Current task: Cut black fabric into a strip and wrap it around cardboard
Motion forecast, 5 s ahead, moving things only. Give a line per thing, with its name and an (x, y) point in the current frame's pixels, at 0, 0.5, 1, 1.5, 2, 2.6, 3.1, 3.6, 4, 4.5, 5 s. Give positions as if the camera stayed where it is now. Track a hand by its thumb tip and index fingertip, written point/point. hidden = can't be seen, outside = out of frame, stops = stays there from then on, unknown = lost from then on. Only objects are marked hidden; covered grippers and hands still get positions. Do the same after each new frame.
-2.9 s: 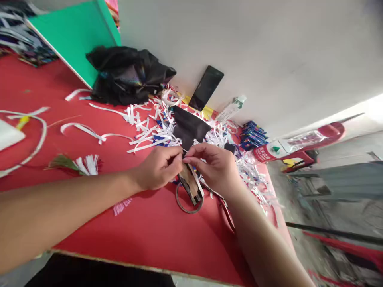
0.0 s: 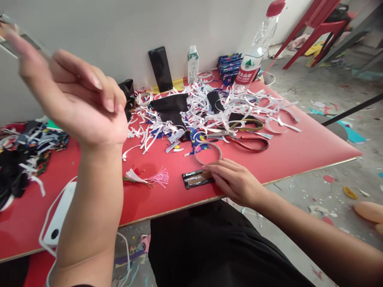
cardboard strip wrapped in black fabric: (205, 177) (209, 175) (209, 175) (209, 175) (209, 175) (214, 175) (207, 174) (201, 175) stops
white tassel: (133, 175) (132, 172) (131, 168) (130, 165) (96, 160) (194, 181) (187, 181) (176, 183) stops
bunch of pink, red and green tassels: (147, 178) (155, 178) (147, 168) (137, 161) (135, 162) stops
left hand: (27, 52)/(95, 84) (149, 180)/(146, 182) (139, 172)/(139, 174) (132, 158)/(132, 156) (72, 147)/(68, 153) (193, 181)/(191, 157) (183, 183)/(190, 183) (177, 185)/(186, 181) (178, 186)/(186, 181) (177, 185)/(185, 182) (178, 185)/(188, 179)
right hand: (213, 174)/(201, 170) (195, 167)/(195, 166) (195, 154)/(197, 153) (145, 157)/(146, 161) (143, 154)/(144, 155) (198, 192)/(189, 160) (203, 179)/(193, 180) (205, 178)/(195, 180) (206, 179)/(196, 180) (207, 178)/(196, 179) (210, 181)/(200, 178)

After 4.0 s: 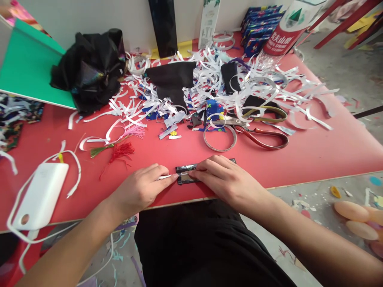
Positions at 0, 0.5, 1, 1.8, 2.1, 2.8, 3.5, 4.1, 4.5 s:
cardboard strip wrapped in black fabric: (196, 172) (195, 172) (196, 173) (197, 174) (195, 172) (194, 172) (196, 169) (175, 172) (164, 181)
white tassel: (167, 176) (172, 176) (169, 177) (171, 176) (163, 176) (166, 177) (161, 173) (137, 159) (119, 157)
left hand: (168, 181)/(178, 176) (167, 180)/(177, 177) (168, 180)/(181, 174) (160, 180)/(173, 176) (155, 178)/(173, 173) (155, 181)/(176, 176) (154, 172)/(163, 164) (173, 148)/(177, 149) (138, 140)/(153, 152)
right hand: (203, 178)/(190, 176) (203, 177)/(190, 175) (207, 180)/(195, 174) (204, 184)/(197, 170) (201, 179)/(195, 160) (202, 177)/(195, 162) (203, 177)/(202, 163) (174, 184)/(177, 162) (186, 156)/(182, 145)

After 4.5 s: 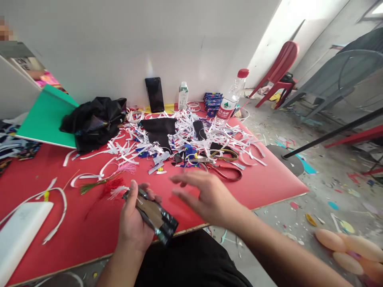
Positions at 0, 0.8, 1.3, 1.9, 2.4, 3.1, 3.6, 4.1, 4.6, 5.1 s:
cardboard strip wrapped in black fabric: (153, 214) (161, 206) (161, 206) (157, 200) (154, 201) (149, 201) (155, 205) (168, 198) (174, 205) (174, 205)
black fabric piece with colorful print: (159, 130) (159, 130) (158, 112) (150, 103) (147, 119) (180, 136) (206, 143) (223, 153) (239, 169) (236, 173)
white tassel: (119, 191) (150, 175) (165, 167) (154, 166) (154, 167) hidden hidden hidden hidden hidden
left hand: (136, 177)/(146, 186) (171, 182)/(162, 178) (165, 176)/(162, 191) (152, 175)/(148, 161) (152, 174)/(156, 173) (139, 172)/(138, 172) (139, 191)/(151, 194) (154, 189)/(155, 193) (151, 179)/(153, 175) (158, 185)/(163, 179)
right hand: (171, 188)/(169, 180) (166, 119)/(167, 116) (162, 96)/(161, 97) (147, 69)/(151, 84) (138, 90)/(149, 94) (189, 101)/(194, 106) (219, 115)/(221, 116) (237, 129)/(239, 136) (252, 141)/(250, 153) (250, 154)/(242, 157)

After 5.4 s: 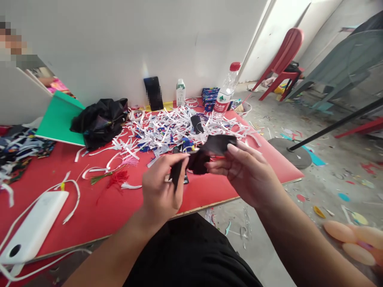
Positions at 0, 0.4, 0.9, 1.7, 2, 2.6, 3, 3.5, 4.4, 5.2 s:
cardboard strip wrapped in black fabric: (165, 181) (165, 181) (165, 181) (165, 181) (164, 177) (162, 173) (164, 177) (154, 185) (171, 176) (170, 183)
black fabric piece with colorful print: (202, 157) (204, 188) (198, 193) (186, 183) (188, 184) (198, 166) (194, 163) (178, 161) (211, 144) (162, 133)
white tassel: (129, 186) (129, 186) (129, 186) (129, 186) (131, 184) (135, 181) (137, 179) hidden hidden hidden
left hand: (186, 161)/(192, 157) (195, 169)/(203, 171) (163, 186)/(155, 204) (148, 187)/(143, 182) (152, 187)/(151, 167) (157, 175)/(150, 169) (152, 165)/(144, 164) (155, 177)/(150, 170) (159, 185)/(156, 170) (142, 161)/(148, 157)
right hand: (226, 146)/(221, 138) (205, 182)/(206, 175) (178, 185)/(180, 182) (172, 179)/(181, 179) (179, 184)/(183, 181) (203, 150)/(214, 151) (195, 150)/(211, 159) (174, 121)/(188, 133) (217, 86)/(207, 105) (166, 87)/(157, 109)

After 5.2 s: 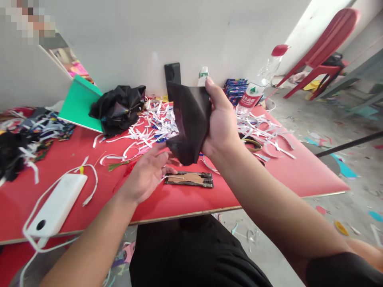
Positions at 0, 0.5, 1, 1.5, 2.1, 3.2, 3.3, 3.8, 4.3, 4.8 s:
cardboard strip wrapped in black fabric: (189, 179) (189, 179) (183, 178) (177, 177) (202, 182) stops
black fabric piece with colorful print: (191, 121) (204, 159) (208, 172) (214, 191) (184, 183) (189, 185) (189, 185) (187, 180) (186, 169) (189, 170)
left hand: (166, 151)/(170, 147) (181, 162)/(172, 162) (240, 202)/(299, 162) (162, 182)/(163, 180) (160, 180)/(166, 182) (154, 177)/(168, 176) (157, 178)/(170, 178) (161, 180)/(168, 179) (164, 180)/(169, 179) (156, 180)/(170, 179)
right hand: (208, 62)/(188, 92) (230, 139)/(238, 150) unknown

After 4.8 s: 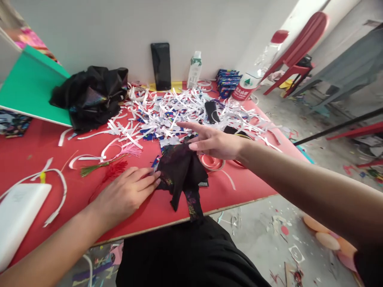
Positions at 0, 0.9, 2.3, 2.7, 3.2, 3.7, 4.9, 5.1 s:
black fabric piece with colorful print: (183, 171) (177, 167) (168, 180) (176, 174) (181, 175) (187, 180) (184, 176) (186, 178)
left hand: (144, 185)/(161, 182) (139, 187)/(160, 180) (141, 195)/(157, 190) (141, 195)/(157, 190) (140, 196)/(157, 190) (154, 201)/(160, 187) (149, 199)/(156, 195) (150, 203)/(159, 192)
right hand: (187, 159)/(174, 128) (208, 135)/(203, 104) (172, 179)/(178, 178) (184, 163)/(193, 150) (196, 162)/(203, 149) (210, 181)/(214, 168) (201, 169)/(211, 151) (205, 172)/(209, 148)

